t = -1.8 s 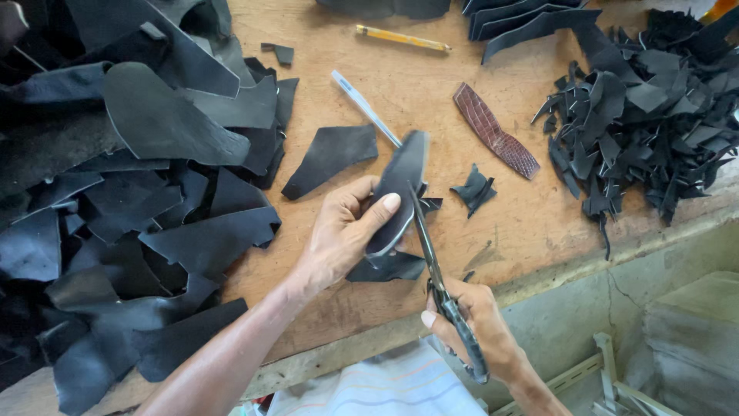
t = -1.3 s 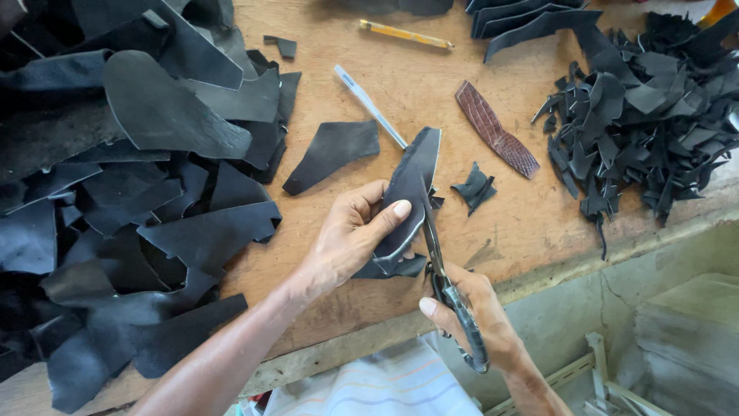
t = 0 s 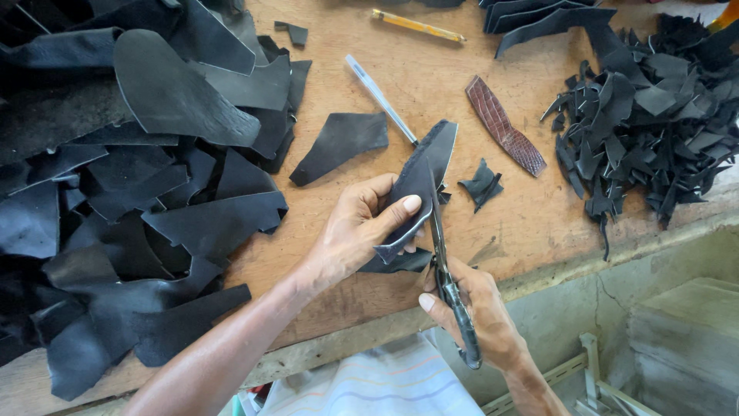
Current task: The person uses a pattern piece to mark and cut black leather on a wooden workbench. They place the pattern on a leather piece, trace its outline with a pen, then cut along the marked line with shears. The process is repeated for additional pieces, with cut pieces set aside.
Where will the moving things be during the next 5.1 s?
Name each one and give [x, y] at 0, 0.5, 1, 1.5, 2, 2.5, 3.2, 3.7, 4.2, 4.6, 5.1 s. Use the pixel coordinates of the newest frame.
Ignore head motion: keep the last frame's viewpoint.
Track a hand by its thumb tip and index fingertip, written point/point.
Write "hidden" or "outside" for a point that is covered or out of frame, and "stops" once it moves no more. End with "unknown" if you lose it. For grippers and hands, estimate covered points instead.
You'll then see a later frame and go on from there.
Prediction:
large black-handled shears: [445, 275] [446, 276] [466, 282] [462, 285] [457, 293] [503, 206] [523, 160] stops
black leather workpiece: [417, 191] [414, 195] [417, 222] [406, 239] [396, 249] [371, 199] [356, 237] [361, 247] [379, 232] [395, 238] [403, 236]
tapered black leather offcut: hidden hidden hidden hidden hidden [413, 235] [498, 221] [507, 221] stops
left hand: [416, 201]/[423, 207] [415, 201]/[419, 207] [417, 224]/[431, 215] [413, 240]/[422, 236] [408, 263]/[415, 252] [385, 207]/[391, 184] [343, 236]/[336, 215] [328, 253]/[339, 245] [363, 261]/[355, 220] [403, 257]/[399, 203] [416, 244]/[412, 225]
right hand: [425, 296]/[434, 293] [429, 295]/[434, 298] [450, 321]/[451, 300] [447, 328]/[455, 299] [458, 340]/[463, 320] [462, 242]/[500, 238] [508, 201]/[526, 185] [432, 258]/[431, 246] [388, 262]/[406, 203] [397, 258]/[400, 227] [413, 252]/[417, 234]

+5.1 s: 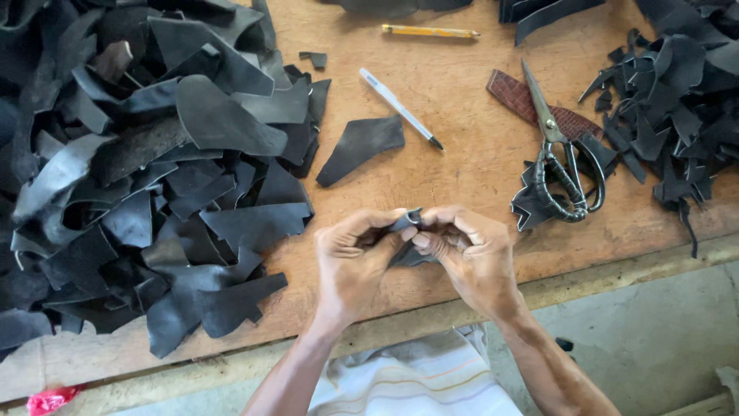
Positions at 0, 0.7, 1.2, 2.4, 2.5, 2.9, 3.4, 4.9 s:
black leather workpiece: [405, 222] [415, 218] [419, 224] [405, 214] [408, 214] [414, 211] [412, 213] [440, 225]
left hand: [412, 227]/[409, 210] [419, 228]/[417, 213] [418, 224]/[414, 204] [398, 211]/[372, 184] [399, 213]/[369, 185] [395, 215]/[396, 198] [417, 238]/[409, 191] [438, 202]/[417, 222]
right hand: [420, 239]/[423, 221] [421, 232]/[425, 223] [435, 227]/[437, 217] [461, 203]/[442, 196] [453, 207]/[437, 197] [438, 223]/[436, 206] [432, 226]/[432, 188] [448, 191]/[459, 209]

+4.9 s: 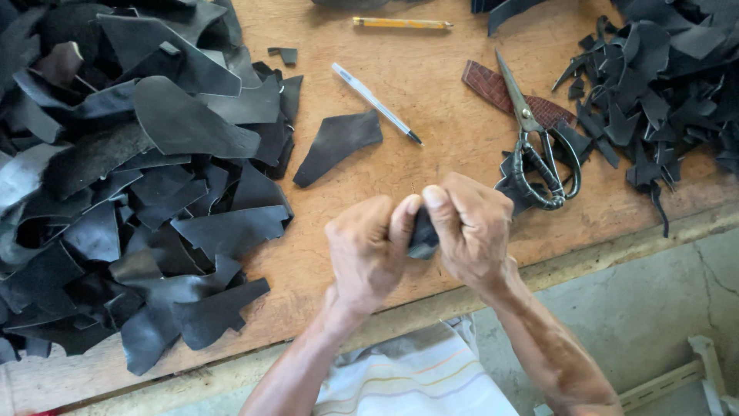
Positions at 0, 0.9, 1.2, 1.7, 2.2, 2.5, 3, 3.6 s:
large black-handled shears: [531, 128] [531, 128] [531, 128] [531, 128] [533, 134] [587, 199] [474, 273] [476, 277]
black leather workpiece: [421, 222] [414, 190] [411, 188] [413, 184] [403, 180] [399, 175] [424, 181] [436, 178]
left hand: [418, 199]/[398, 221] [397, 195]/[383, 176] [389, 204]/[375, 186] [396, 210]/[403, 177] [393, 207]/[394, 177] [397, 200]/[395, 170] [427, 197]/[419, 169] [441, 194]/[429, 158]
right hand: [427, 187]/[439, 205] [456, 184]/[442, 153] [439, 198]/[443, 163] [468, 181]/[471, 163] [542, 191]/[557, 162] [522, 239]/[528, 238] [449, 301]/[463, 291] [449, 302]/[464, 292]

